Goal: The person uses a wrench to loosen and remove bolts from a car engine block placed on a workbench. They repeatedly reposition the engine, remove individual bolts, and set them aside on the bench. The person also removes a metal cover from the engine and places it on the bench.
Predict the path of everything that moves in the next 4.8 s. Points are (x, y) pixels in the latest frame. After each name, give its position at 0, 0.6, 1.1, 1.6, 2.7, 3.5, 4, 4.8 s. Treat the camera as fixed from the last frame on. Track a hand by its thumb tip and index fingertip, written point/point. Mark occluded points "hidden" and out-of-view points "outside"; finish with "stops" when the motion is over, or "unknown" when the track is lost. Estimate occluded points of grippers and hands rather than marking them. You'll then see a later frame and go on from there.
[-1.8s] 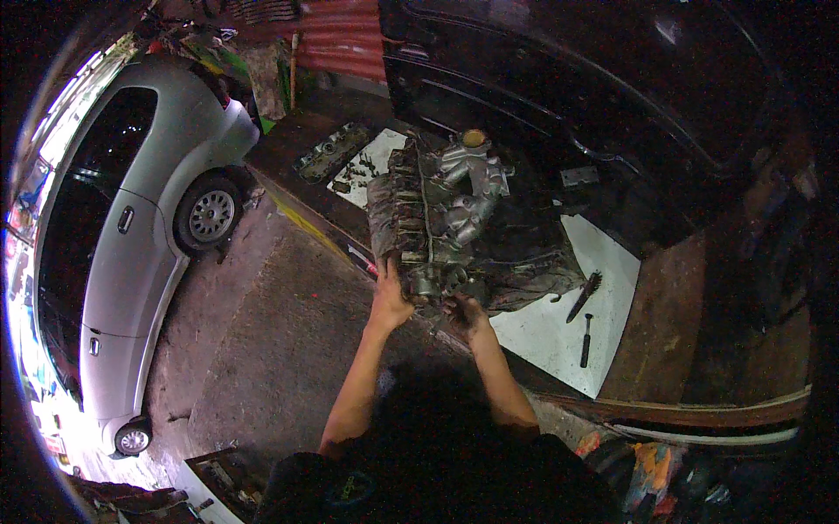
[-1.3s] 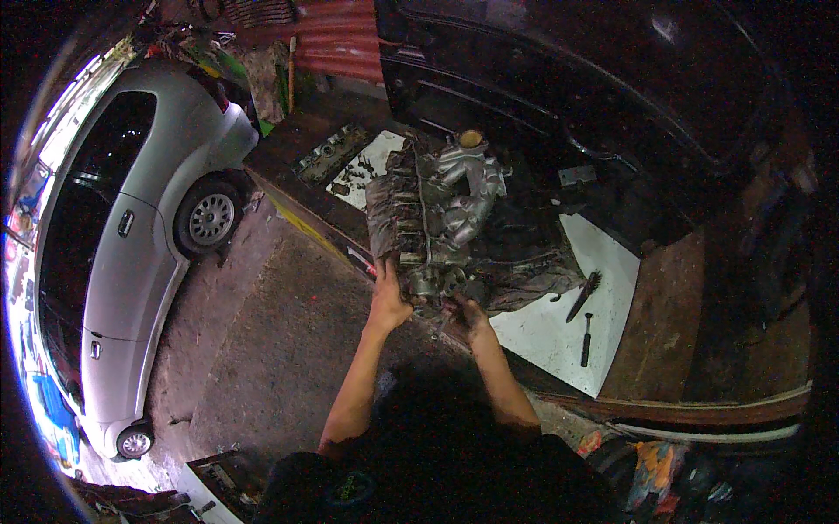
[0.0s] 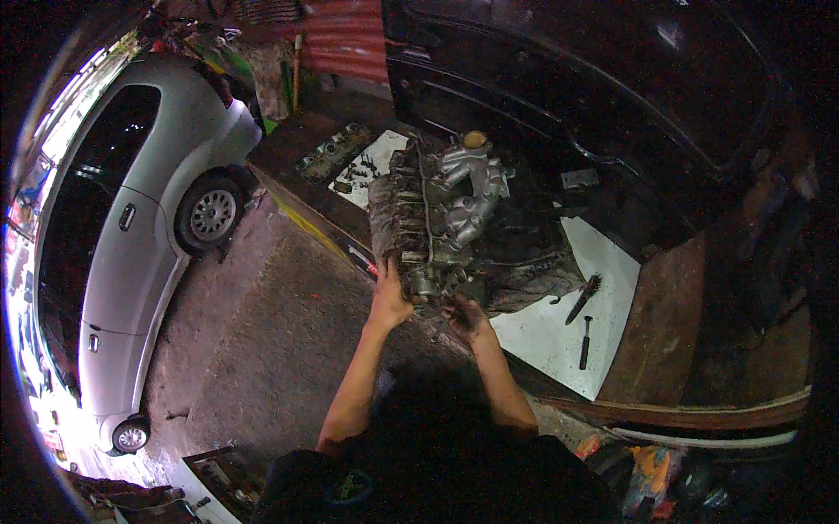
silver ring wrench: (446, 312) (446, 316) (447, 315) (448, 317) (449, 324) (362, 327) (361, 285) (360, 229)
small metal bolt: hidden hidden hidden hidden (401, 322) (292, 324) (276, 257) (319, 179)
left hand: (419, 299)/(393, 253) (418, 297)/(395, 252) (416, 299)/(394, 253) (416, 298)/(392, 253) (406, 333)/(401, 323) (285, 326)/(285, 320) (268, 256)/(269, 252) (315, 181)/(316, 175)
right hand: (464, 296)/(453, 295) (463, 295)/(453, 294) (459, 292)/(454, 294) (458, 294)/(451, 295) (432, 331)/(431, 325) (354, 312)/(361, 311) (356, 273)/(359, 273) (355, 226)/(358, 228)

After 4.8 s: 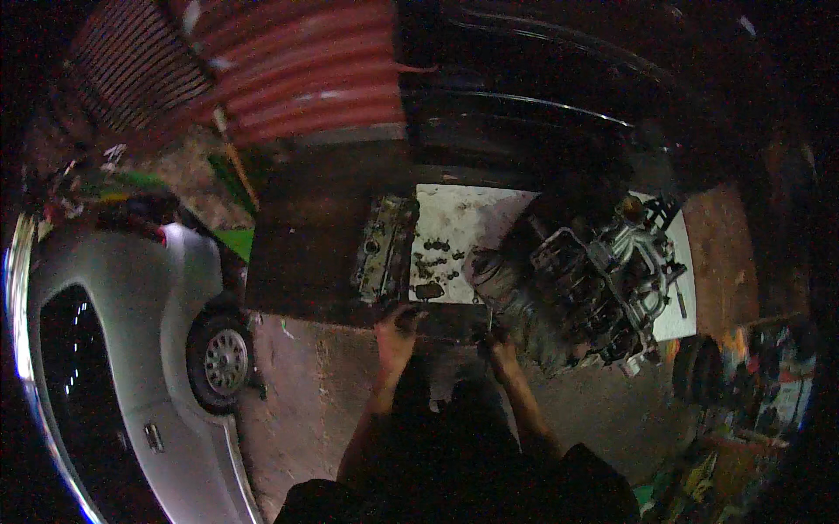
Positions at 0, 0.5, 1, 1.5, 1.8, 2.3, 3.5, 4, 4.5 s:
silver ring wrench: (492, 334) (474, 348) (478, 347) (478, 354) (493, 363) (508, 387) (609, 416) (674, 345) (665, 321)
small metal bolt: (419, 314) (438, 270) (440, 270) hidden hidden hidden hidden hidden hidden
left hand: (416, 319)/(412, 311) (446, 274)/(443, 266) (447, 274)/(447, 267) (439, 286)/(436, 274) (418, 315)/(413, 305) (445, 355)/(442, 347) (574, 409)/(570, 400) (619, 363)/(613, 358) (608, 364)/(596, 357)
right hand: (489, 335)/(483, 331) (468, 347)/(465, 344) (473, 351)/(469, 347) (473, 366)/(471, 362) (491, 376)/(489, 368) (503, 400)/(506, 387) (606, 425)/(606, 414) (677, 348)/(668, 340) (680, 300)/(671, 296)

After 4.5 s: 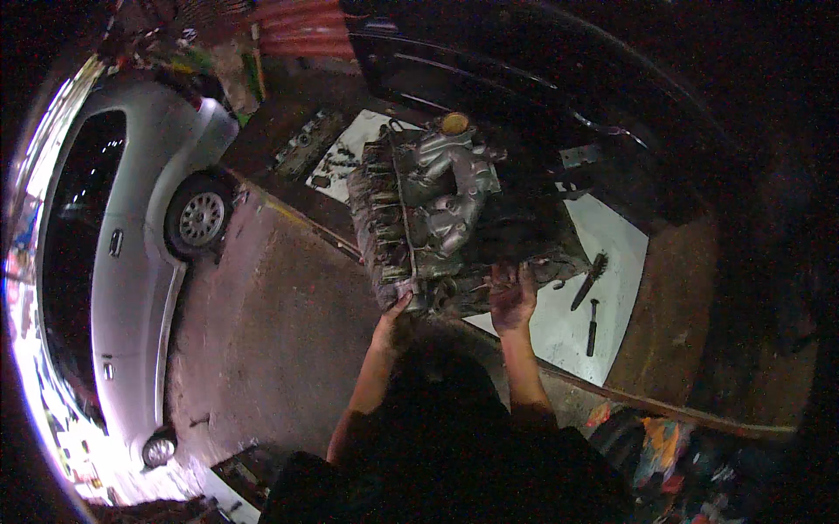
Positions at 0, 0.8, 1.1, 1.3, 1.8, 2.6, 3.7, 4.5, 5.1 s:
silver ring wrench: (493, 283) (471, 278) (465, 296) (472, 275) (469, 292) (474, 285) (464, 288) (490, 343) (402, 368)
metal housing with slotted bracket: (414, 293) (416, 293) (417, 291) (414, 290) (416, 294) (416, 294) (420, 304) (412, 364) (302, 391)
left hand: (409, 298)/(415, 295) (409, 295)/(416, 286) (404, 293)/(414, 290) (408, 293)/(418, 291) (412, 294)/(420, 291) (410, 295)/(422, 293) (413, 304)/(421, 298) (412, 381)/(393, 343) (318, 406)/(296, 374)
right hand: (525, 268)/(517, 260) (492, 254)/(485, 254) (490, 266)/(485, 263) (498, 261)/(490, 258) (499, 262)/(494, 269) (505, 254)/(499, 247) (501, 268)/(491, 271) (530, 306)/(526, 322) (469, 340)/(460, 353)

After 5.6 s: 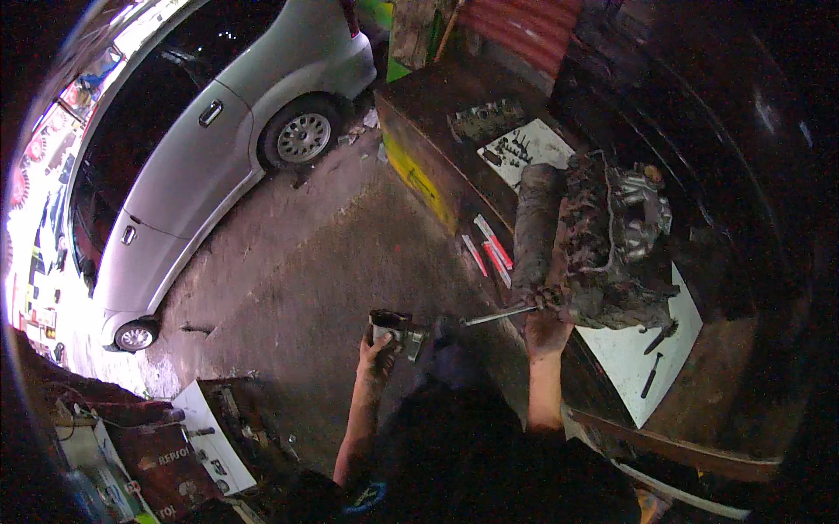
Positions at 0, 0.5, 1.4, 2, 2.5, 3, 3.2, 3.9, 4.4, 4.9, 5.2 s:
silver ring wrench: (509, 312) (482, 215) (443, 159) (466, 139) (471, 158) hidden hidden hidden (505, 180) (505, 204) (504, 193)
metal housing with slotted bracket: (395, 333) (375, 231) (396, 104) (442, 123) (447, 147) (450, 125) (451, 128) (451, 113) (471, 108) (492, 138) (492, 140)
long dirty valve cover: (485, 121) (485, 121) (485, 121) (485, 121) (485, 121) (490, 129) (491, 121) (488, 142) (490, 120) stops
left hand: (389, 337)/(383, 320) (362, 228)/(364, 227) (395, 106)/(395, 99) (438, 117)/(432, 121) (439, 145)/(432, 145) (447, 125)/(441, 122) (445, 127)/(442, 125) (443, 105)/(439, 110) (460, 101)/(457, 101) (485, 129)/(483, 127) (481, 132)/(481, 130)
right hand: (562, 303)/(556, 289) (501, 197)/(506, 188) (458, 143)/(458, 149) (486, 131)/(483, 137) (497, 153)/(497, 158) (492, 144)/(494, 150) (490, 140)/(493, 141) (474, 159)/(479, 160) (495, 182)/(504, 184) (505, 203)/(511, 207) (497, 196)/(507, 196)

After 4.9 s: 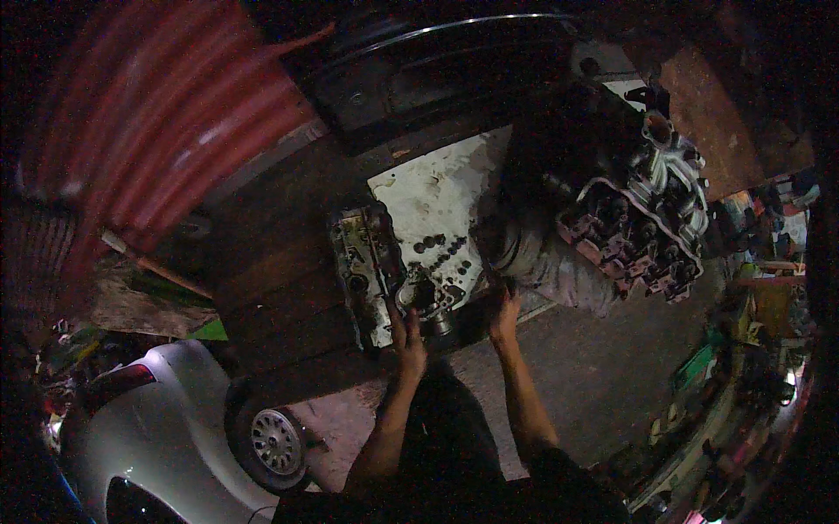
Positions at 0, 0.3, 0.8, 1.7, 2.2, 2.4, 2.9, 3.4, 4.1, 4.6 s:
metal housing with slotted bracket: (422, 297) (427, 301) (535, 359) (702, 318) (710, 260) (702, 232) (685, 189) (700, 196) (695, 197) (708, 216)
black-handled scraper: hidden hidden hidden (679, 178) (679, 178) (679, 178) (679, 178) (659, 171) (716, 183) (729, 202)
left hand: (412, 312)/(386, 299) (419, 321)/(393, 305) (530, 384)/(513, 350) (698, 332)/(690, 315) (702, 273)/(697, 259) (696, 245)/(689, 232) (687, 209)/(675, 197) (706, 212)/(694, 198) (708, 209)/(687, 207) (720, 230)/(698, 217)
right hand: (499, 291)/(498, 279) (510, 315)/(512, 300) (560, 369)/(559, 348) (709, 330)/(705, 324) (725, 260)/(718, 249) (716, 235)/(710, 227) (716, 183)/(705, 181) (665, 180)/(661, 171) (721, 185)/(714, 178) (731, 201)/(726, 196)

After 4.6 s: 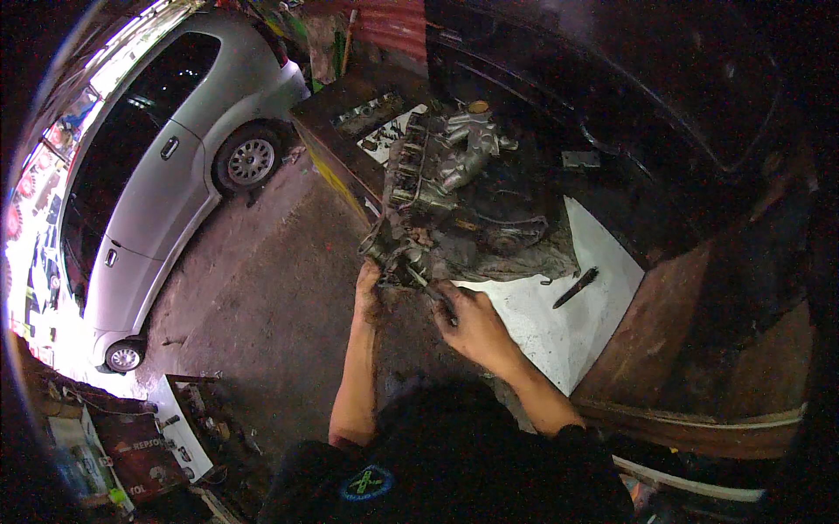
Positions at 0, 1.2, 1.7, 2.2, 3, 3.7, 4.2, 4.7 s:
metal housing with slotted bracket: (396, 255) (375, 252) (370, 251) (372, 245) (382, 257) (357, 260) (347, 265) (362, 268)
black-handled scraper: (430, 290) (424, 276) (420, 288) (417, 276) (430, 283) (409, 284) (419, 286) (415, 292)
left hand: (375, 262)/(392, 245) (381, 274)/(365, 252) (376, 272)/(362, 253) (381, 262)/(368, 246) (394, 277)/(376, 260) (372, 281)/(351, 264) (356, 278)/(347, 267) (373, 288)/(357, 272)
right hand: (443, 308)/(442, 290) (447, 287)/(447, 273) (437, 290)/(432, 271) (431, 294)/(435, 271) (447, 298)/(451, 279) (428, 307)/(430, 286) (436, 308)/(439, 281) (439, 309)/(441, 288)

